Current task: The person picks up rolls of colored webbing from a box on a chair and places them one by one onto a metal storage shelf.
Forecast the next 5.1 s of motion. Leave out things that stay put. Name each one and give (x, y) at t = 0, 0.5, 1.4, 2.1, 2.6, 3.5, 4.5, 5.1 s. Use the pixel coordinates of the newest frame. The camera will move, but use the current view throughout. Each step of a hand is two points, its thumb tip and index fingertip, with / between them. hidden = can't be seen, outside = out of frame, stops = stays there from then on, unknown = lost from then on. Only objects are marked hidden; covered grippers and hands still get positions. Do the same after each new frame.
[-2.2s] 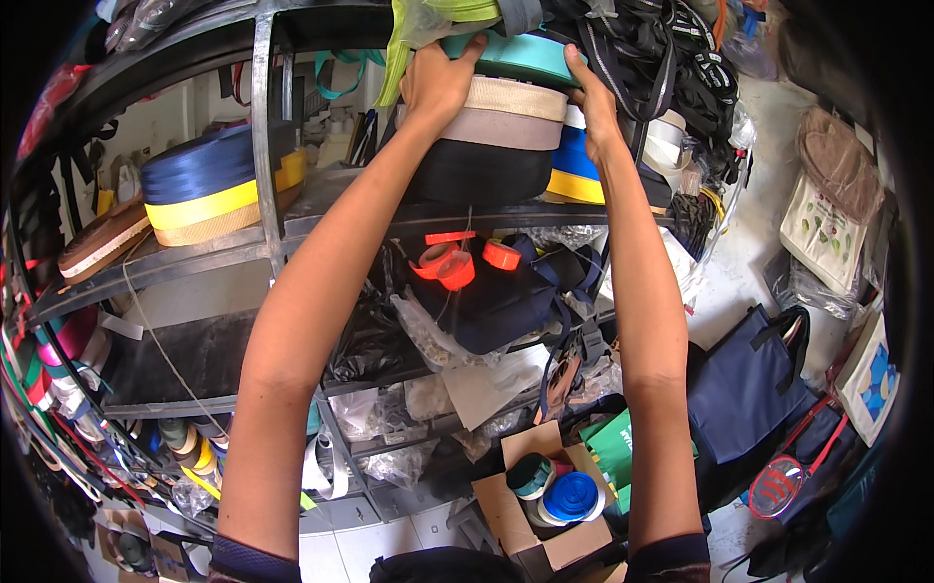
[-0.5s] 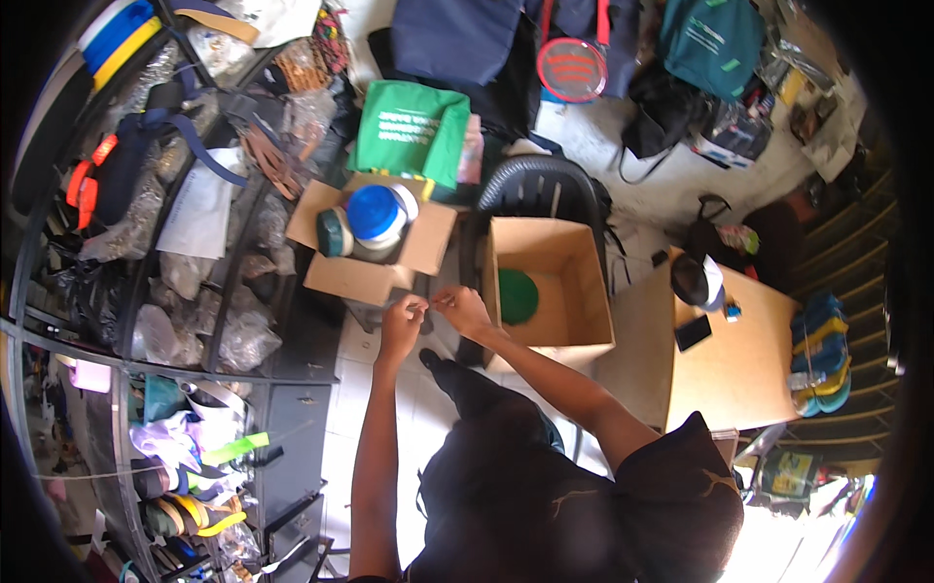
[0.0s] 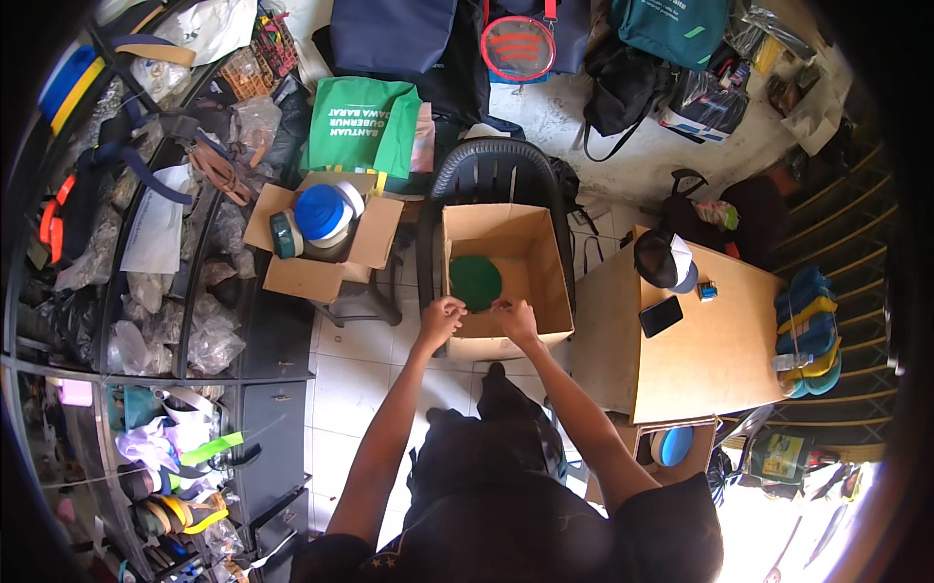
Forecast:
large green webbing roll: (474, 281) (474, 281) (466, 292) (512, 255) (303, 343) (180, 524) (147, 486) (129, 450)
left hand: (462, 309)/(462, 306) (466, 296)/(454, 284) (447, 311)/(431, 313) (475, 264)/(462, 263) (232, 414)/(218, 381) outside/(128, 570) (105, 554)/(90, 520) (84, 504)/(88, 478)
right hand: (495, 306)/(497, 305) (505, 310)/(508, 300) (485, 282)/(494, 268) (555, 263)/(561, 252) (382, 365)/(367, 301) (165, 507)/(134, 461) (113, 444)/(92, 416) (99, 408)/(82, 383)

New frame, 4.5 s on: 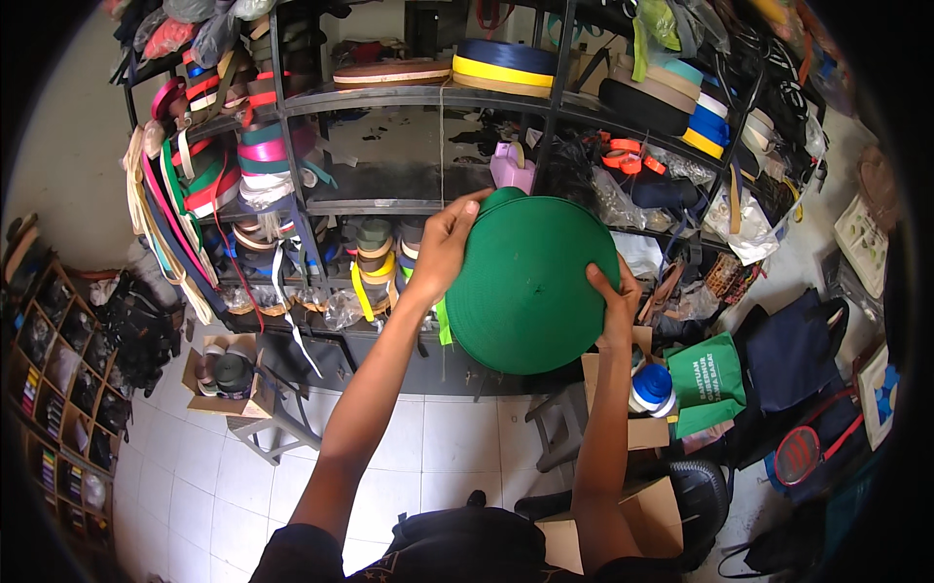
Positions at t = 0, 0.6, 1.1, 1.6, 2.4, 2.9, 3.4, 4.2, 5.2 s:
large green webbing roll: (531, 284) (533, 261) (510, 269) (480, 268) (510, 223) (517, 143) (491, 124) (487, 89) (498, 25)
left hand: (474, 201)/(493, 195) (498, 191)/(509, 203) (506, 188)/(497, 203) (480, 192)/(480, 210) (475, 143)/(487, 168) (439, 97)/(452, 118) (411, 83)/(413, 98) (396, 69)/(408, 65) (427, 15)/(431, 18)
right hand: (590, 267)/(596, 244) (581, 242)/(585, 220) (545, 237)/(552, 209) (493, 228)/(496, 199) (526, 167)/(527, 137) (545, 155)/(589, 144) (495, 148)/(560, 121) (507, 133)/(557, 80) (522, 30)/(551, 32)

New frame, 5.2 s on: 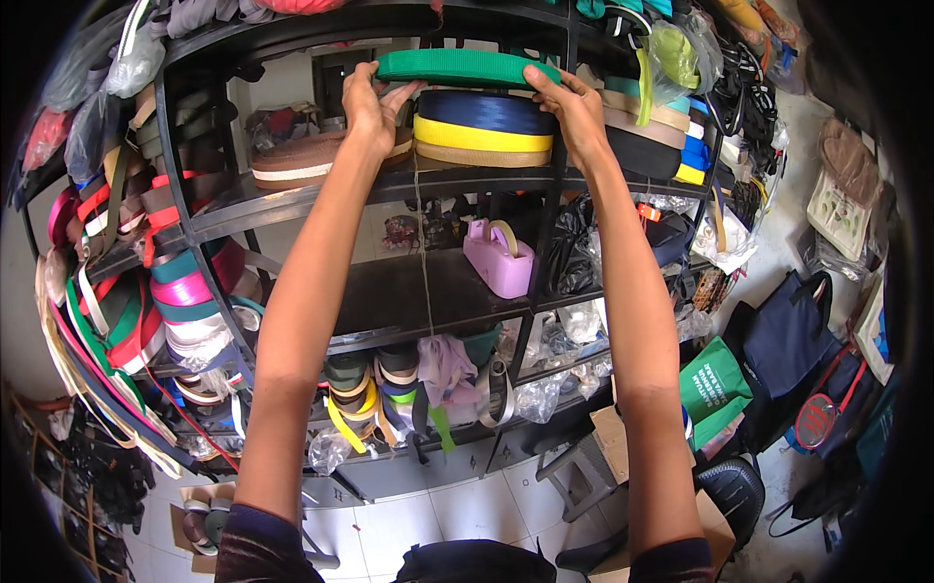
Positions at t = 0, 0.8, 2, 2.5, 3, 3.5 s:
large green webbing roll: (467, 69) (469, 63) (482, 54) (476, 90) (476, 94) (474, 86)
left hand: (374, 62)/(377, 67) (372, 71)/(390, 72) (452, 53)/(459, 72) (452, 67)/(443, 83) (455, 75)/(435, 66) (440, 54)/(434, 61)
right hand: (524, 77)/(542, 74) (524, 76)/(553, 52) (468, 48)/(467, 19) (455, 99)/(456, 72) (513, 107)/(510, 79) (511, 96)/(509, 73)

